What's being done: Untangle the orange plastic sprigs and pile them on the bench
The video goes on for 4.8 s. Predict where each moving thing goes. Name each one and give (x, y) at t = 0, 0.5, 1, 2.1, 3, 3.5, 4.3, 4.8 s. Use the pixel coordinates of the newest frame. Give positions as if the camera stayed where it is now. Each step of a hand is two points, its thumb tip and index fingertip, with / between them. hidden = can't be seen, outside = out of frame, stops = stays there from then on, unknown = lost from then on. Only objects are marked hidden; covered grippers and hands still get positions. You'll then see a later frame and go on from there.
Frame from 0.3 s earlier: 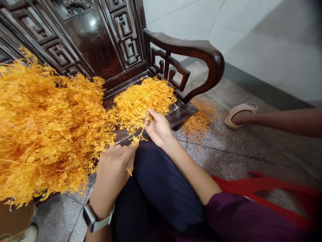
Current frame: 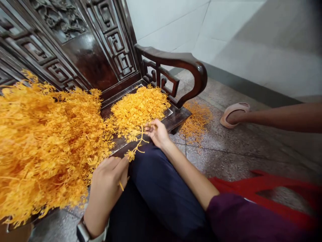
orange plastic sprig: (131, 155) (129, 150) (130, 148) (132, 154) (125, 156) (125, 155) (113, 153) (89, 155)
left hand: (127, 163)/(129, 166) (128, 161)/(132, 159) (128, 160)/(132, 156) (128, 164)/(133, 162) (122, 166)/(128, 163) (124, 157)/(128, 161) (112, 162)/(114, 158) (88, 147)/(95, 144)
right hand: (153, 118)/(156, 122) (149, 131)/(144, 123) (137, 133)/(141, 135) (147, 117)/(150, 127) (157, 111)/(161, 118) (121, 146)/(123, 151) (150, 94)/(156, 99) (121, 62)/(126, 74)

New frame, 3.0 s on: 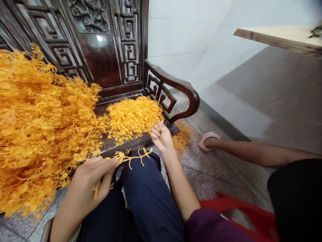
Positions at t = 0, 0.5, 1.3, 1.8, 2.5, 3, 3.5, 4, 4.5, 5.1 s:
orange plastic sprig: (121, 157) (123, 156) (108, 153) (88, 148) (130, 130) (129, 121) (126, 122) (110, 129) (117, 129) (115, 128)
left hand: (116, 167)/(122, 165) (120, 158)/(123, 163) (105, 161)/(109, 157) (91, 139)/(96, 138) (133, 118)/(131, 125) (130, 120)/(129, 126) (124, 119)/(123, 125) (113, 122)/(109, 126) (117, 121)/(119, 122) (116, 122)/(113, 124)
right hand: (158, 121)/(158, 129) (124, 146)/(122, 151) (154, 105)/(158, 110) (139, 71)/(138, 82) (130, 110)/(135, 117) (137, 107)/(139, 110) (122, 112)/(129, 116) (114, 118)/(121, 124) (134, 94)/(134, 95) (113, 119)/(117, 123)

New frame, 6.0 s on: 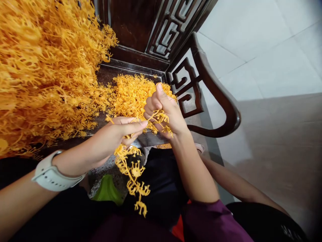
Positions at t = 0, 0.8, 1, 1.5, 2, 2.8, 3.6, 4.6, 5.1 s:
orange plastic sprig: (132, 141) (134, 129) (133, 133) (127, 132) (128, 143) (137, 152) (121, 139) (122, 159) (77, 134)
left hand: (151, 123)/(132, 133) (144, 121)/(146, 122) (142, 122)/(141, 123) (126, 114)/(130, 114) (144, 129)/(150, 132) (139, 146)/(136, 151) (134, 131)/(126, 137) (129, 141)/(121, 153) (85, 111)/(56, 115)
right hand: (161, 77)/(158, 107) (140, 103)/(140, 112) (139, 104)/(147, 117) (137, 115)/(134, 116) (161, 87)/(165, 98) (188, 75)/(184, 85) (144, 120)/(140, 109) (155, 104)/(153, 104) (146, 99)/(145, 104)

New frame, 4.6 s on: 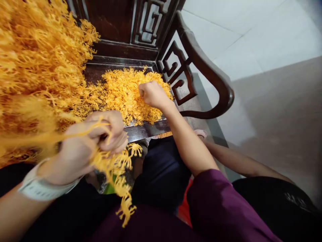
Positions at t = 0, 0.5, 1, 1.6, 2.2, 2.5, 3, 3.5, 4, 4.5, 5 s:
orange plastic sprig: (106, 148) (57, 130) (73, 137) (100, 132) (108, 170) (93, 166) (106, 155) (103, 156) (101, 125) (115, 108) (115, 107)
left hand: (112, 131)/(104, 142) (57, 107)/(34, 116) (78, 108)/(57, 118) (113, 123)/(98, 126) (106, 139)/(72, 159) (81, 124)/(63, 145) (111, 121)/(86, 137) (110, 130)/(84, 143) (103, 102)/(106, 103) (122, 102)/(117, 113) (120, 105)/(117, 114)
right hand: (145, 96)/(143, 97) (129, 91)/(132, 97) (100, 116)/(111, 121) (124, 93)/(121, 95) (159, 68)/(157, 68) (157, 74)/(153, 70) (158, 77)/(153, 76) (151, 82)/(149, 83) (158, 61)/(161, 66) (127, 78)/(129, 86) (122, 81)/(128, 88)

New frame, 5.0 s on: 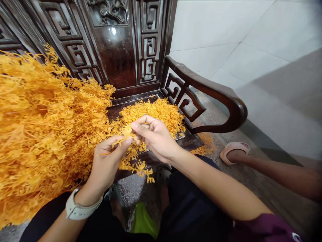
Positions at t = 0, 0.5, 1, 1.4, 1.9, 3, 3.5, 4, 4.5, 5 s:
orange plastic sprig: (128, 143) (127, 145) (125, 149) (128, 152) (124, 155) (130, 155) (128, 155) (126, 152) (126, 156) (128, 156)
left hand: (131, 140)/(130, 146) (128, 139)/(130, 146) (128, 141)/(126, 156) (128, 146)/(129, 152) (121, 144)/(123, 150) (135, 152)/(133, 160) (136, 151)/(135, 156) (131, 142)/(131, 145) (132, 147)/(131, 150) (132, 148)/(130, 151)
right hand: (129, 128)/(135, 127) (131, 127)/(137, 128) (130, 140)/(129, 128) (130, 137)/(138, 131) (130, 145)/(134, 128) (127, 144)/(138, 139) (130, 140)/(141, 135) (132, 148)/(132, 139) (131, 157)/(138, 153) (130, 150)/(141, 152)

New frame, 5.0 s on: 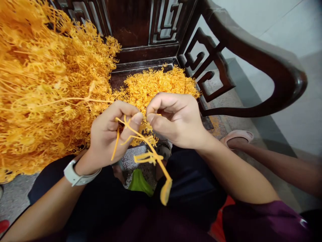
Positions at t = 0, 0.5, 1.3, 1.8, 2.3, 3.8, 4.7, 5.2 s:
orange plastic sprig: (136, 128) (135, 126) (127, 116) (143, 117) (138, 120) (117, 127) (135, 132) (105, 132)
left hand: (141, 118)/(139, 121) (141, 122)/(144, 121) (131, 102)/(128, 111) unknown
right hand: (140, 120)/(154, 124) (151, 95)/(156, 104) (176, 68)/(172, 71) (155, 103)/(159, 114) (156, 95)/(156, 95) (143, 127)/(139, 123) (175, 57)/(178, 70) (167, 71)/(171, 67)

